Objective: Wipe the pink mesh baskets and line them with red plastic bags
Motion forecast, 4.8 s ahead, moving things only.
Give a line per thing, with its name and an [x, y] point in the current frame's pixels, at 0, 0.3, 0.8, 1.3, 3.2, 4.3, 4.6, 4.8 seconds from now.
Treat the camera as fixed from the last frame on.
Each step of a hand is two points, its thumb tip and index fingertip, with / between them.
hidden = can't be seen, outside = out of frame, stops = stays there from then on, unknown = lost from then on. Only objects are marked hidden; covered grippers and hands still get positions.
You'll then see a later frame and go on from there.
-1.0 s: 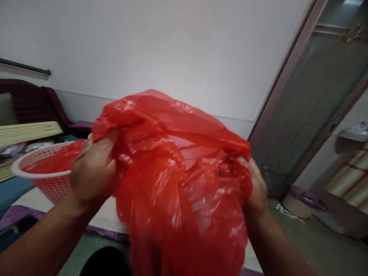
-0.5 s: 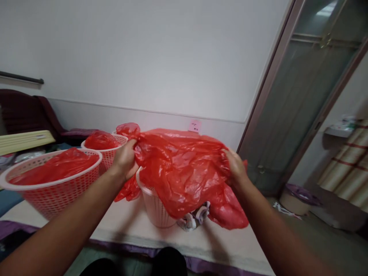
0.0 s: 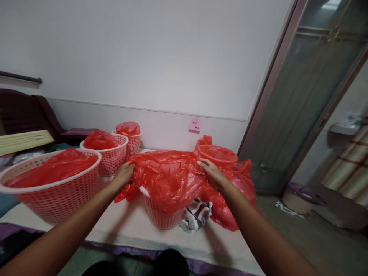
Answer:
red plastic bag: [168, 178] [168, 179] [169, 179] [165, 192] [168, 214] [167, 202] [166, 200] [164, 193]
pink mesh basket: [164, 213] [164, 213] [166, 206] [165, 203] [158, 216] [162, 204] [162, 202] [160, 198]
left hand: [139, 161]/[140, 166] [145, 169]/[143, 175] [147, 173]/[143, 177] [134, 182]/[131, 188] [163, 216]/[161, 210] [147, 223]/[148, 214] [150, 230]/[143, 223] [150, 220]/[142, 218]
right hand: [198, 161]/[196, 159] [195, 173]/[192, 170] [194, 173]/[195, 170] [196, 179]/[195, 179] [197, 202]/[196, 199] [196, 192]/[192, 190] [196, 189]/[195, 187] [193, 184]/[193, 181]

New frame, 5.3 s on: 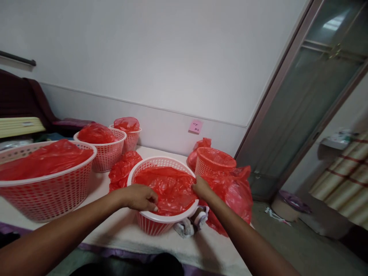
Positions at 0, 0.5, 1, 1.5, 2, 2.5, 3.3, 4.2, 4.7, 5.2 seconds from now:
red plastic bag: [166, 189] [164, 185] [163, 192] [161, 185] [163, 184] [161, 184] [162, 179] [162, 182] [162, 183] [159, 183]
pink mesh basket: [161, 205] [160, 208] [160, 206] [157, 213] stops
left hand: [155, 209]/[150, 209] [155, 187]/[145, 193] [150, 220]/[143, 216] [147, 204]/[143, 205] [151, 200]/[152, 187] [151, 191]/[148, 197] [158, 203]/[157, 191] [136, 187]/[142, 185] [134, 185]/[138, 182] [125, 194]/[130, 192]
right hand: [194, 187]/[192, 182] [192, 186]/[191, 181] [191, 186]/[192, 187] [196, 188]/[201, 190] [207, 181]/[204, 187] [195, 191]/[188, 185] [179, 191]/[174, 190] [177, 200]/[171, 194] [177, 209]/[173, 203] [178, 211]/[175, 208]

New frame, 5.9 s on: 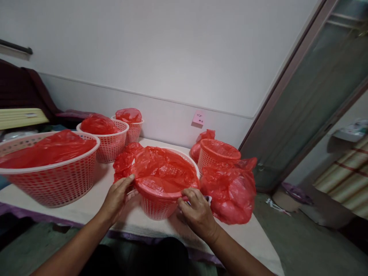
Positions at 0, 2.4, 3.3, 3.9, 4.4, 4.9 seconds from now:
red plastic bag: [164, 173] [152, 225] [149, 230] [153, 228] [155, 234] [152, 227]
pink mesh basket: [161, 202] [152, 212] [151, 212] [151, 212] [150, 212] [147, 209]
right hand: [181, 204]/[178, 201] [200, 195]/[198, 189] [198, 197]/[196, 189] stops

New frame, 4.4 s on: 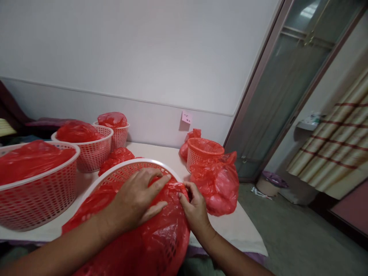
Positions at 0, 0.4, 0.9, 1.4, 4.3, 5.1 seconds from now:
red plastic bag: [141, 236] [139, 231] [130, 225] [129, 227] [141, 208] [148, 189]
pink mesh basket: [137, 216] [134, 213] [129, 221] [128, 227] [142, 211] [147, 196]
left hand: [162, 196]/[168, 175] [156, 185]/[156, 191] [153, 174]/[150, 176] [153, 158]/[149, 164] [106, 188]/[109, 180] [111, 197]/[115, 191]
right hand: [181, 193]/[179, 186] [182, 193]/[181, 186] [182, 193]/[180, 186] [181, 194]/[179, 186] [180, 182]/[180, 175] [179, 178]/[180, 177]

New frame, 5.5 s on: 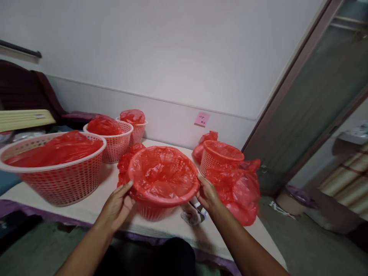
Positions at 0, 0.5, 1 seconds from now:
left hand: [134, 183]/[137, 173] [130, 177]/[133, 166] [129, 182]/[131, 169]
right hand: [196, 175]/[196, 176] [189, 181]/[190, 178] [197, 182]/[198, 182]

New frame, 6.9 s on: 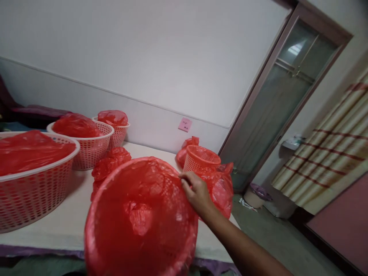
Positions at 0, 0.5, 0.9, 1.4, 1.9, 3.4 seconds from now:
red plastic bag: [143, 216] [138, 206] [144, 198] [142, 195] [141, 193] [140, 196]
pink mesh basket: [143, 222] [138, 215] [136, 223] [135, 224] [136, 228] [136, 220]
right hand: [181, 183]/[176, 181] [178, 186]/[177, 190] [177, 184]/[178, 190] [176, 184]/[177, 189] [177, 184]/[178, 189] [180, 209]/[178, 207]

